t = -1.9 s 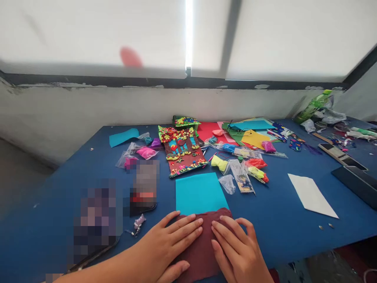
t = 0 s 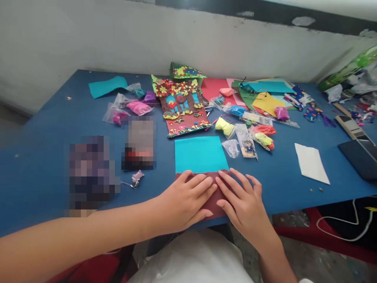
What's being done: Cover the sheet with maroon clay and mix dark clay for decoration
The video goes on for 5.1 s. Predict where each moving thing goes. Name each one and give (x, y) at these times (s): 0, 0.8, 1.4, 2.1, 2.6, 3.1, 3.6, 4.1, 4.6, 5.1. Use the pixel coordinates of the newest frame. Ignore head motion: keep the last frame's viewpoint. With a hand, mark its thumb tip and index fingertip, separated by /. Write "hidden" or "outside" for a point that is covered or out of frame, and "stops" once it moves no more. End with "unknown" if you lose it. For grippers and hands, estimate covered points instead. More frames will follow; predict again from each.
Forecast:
teal sheet partly covered with maroon clay: (202, 173) (202, 173) (202, 173) (202, 173) (202, 173) (202, 173) (203, 172) (196, 165) (196, 164) (199, 169)
left hand: (216, 212)/(216, 187) (214, 203)/(216, 176) (215, 203)/(211, 180) (214, 204)/(212, 178) (214, 210)/(218, 181) (217, 227)/(218, 183) (217, 226)/(221, 184) (209, 202)/(219, 178) (209, 209)/(218, 179) (210, 210)/(221, 181)
right hand: (219, 195)/(214, 179) (227, 189)/(219, 175) (217, 194)/(212, 175) (220, 188)/(212, 176) (224, 189)/(213, 179) (223, 187)/(216, 180) (241, 191)/(231, 171) (242, 189)/(233, 170) (236, 183)/(227, 172) (228, 183)/(222, 173)

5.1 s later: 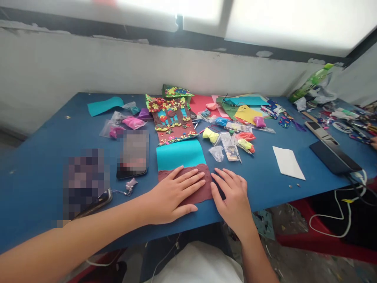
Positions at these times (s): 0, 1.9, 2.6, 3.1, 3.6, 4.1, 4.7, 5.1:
left hand: (198, 210)/(208, 182) (197, 218)/(206, 188) (193, 211)/(206, 184) (191, 196)/(198, 169) (193, 202)/(198, 174) (192, 200)/(201, 179) (190, 195)/(195, 181) (190, 202)/(190, 183)

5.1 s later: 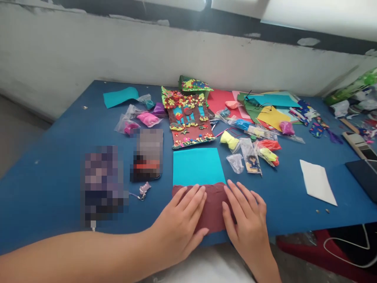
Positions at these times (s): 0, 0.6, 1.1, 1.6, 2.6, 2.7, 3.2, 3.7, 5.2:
left hand: (205, 219)/(205, 195) (199, 211)/(208, 199) (201, 212)/(207, 199) (208, 218)/(212, 193) (203, 210)/(213, 195) (201, 208)/(212, 196) (200, 210)/(211, 199) (200, 211)/(209, 202) (206, 206)/(210, 196)
right hand: (225, 200)/(220, 188) (219, 197)/(215, 188) (217, 198)/(212, 188) (218, 198)/(211, 187) (218, 198)/(213, 187) (221, 197)/(215, 186) (226, 199)/(216, 186) (226, 199)/(218, 187) (225, 205)/(216, 194)

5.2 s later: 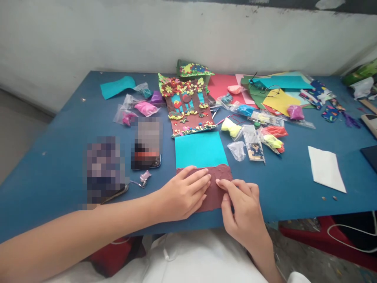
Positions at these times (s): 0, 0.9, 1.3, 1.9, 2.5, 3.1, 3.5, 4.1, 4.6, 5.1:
left hand: (206, 193)/(211, 184) (212, 204)/(217, 182) (211, 211)/(221, 186) (206, 203)/(216, 191) (209, 211)/(216, 182) (209, 216)/(215, 183) (209, 217)/(213, 187) (205, 206)/(215, 191) (207, 208)/(218, 186) (205, 207)/(218, 187)
right hand: (226, 193)/(216, 183) (222, 208)/(216, 196) (223, 207)/(215, 192) (224, 203)/(218, 194) (215, 202)/(212, 185) (213, 200)/(212, 182) (212, 198)/(211, 180) (211, 193)/(211, 176) (219, 189)/(216, 169) (219, 186)/(217, 168)

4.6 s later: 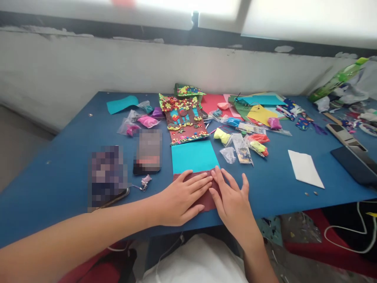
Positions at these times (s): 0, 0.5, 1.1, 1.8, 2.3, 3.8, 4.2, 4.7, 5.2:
small red clay piece: (266, 153) (266, 153) (266, 153) (271, 148) (270, 148) (266, 149) stops
left hand: (204, 206)/(213, 186) (202, 205)/(213, 187) (202, 206)/(216, 184) (201, 207)/(215, 187) (201, 208)/(214, 188) (203, 200)/(210, 189) (203, 200)/(208, 192) (200, 202)/(203, 199) (200, 200)/(202, 201)
right hand: (214, 187)/(211, 169) (214, 184)/(211, 168) (214, 185)/(208, 173) (262, 142)/(263, 149) (263, 144)/(270, 150) (268, 146)/(266, 144) (267, 147)/(264, 146) (266, 148)/(264, 147) (268, 146)/(266, 144)

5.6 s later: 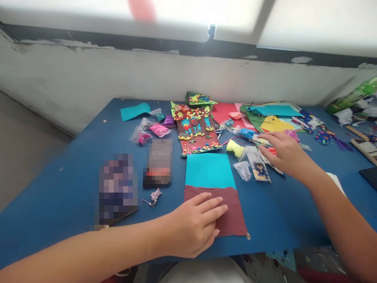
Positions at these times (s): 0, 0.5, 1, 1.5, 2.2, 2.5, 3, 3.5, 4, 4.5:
small clear bag of dark clay: (145, 123) (145, 123) hidden hidden (235, 87) (251, 75) (232, 90) (241, 100) (237, 95) (236, 92)
right hand: (258, 145)/(253, 138) (230, 128)/(228, 122) (231, 127)/(231, 127) (224, 123)/(223, 128) (260, 94)/(250, 111) (264, 92)/(254, 107) (245, 111)/(243, 121) (242, 112)/(250, 121) (252, 102)/(249, 107) (256, 97)/(241, 92)

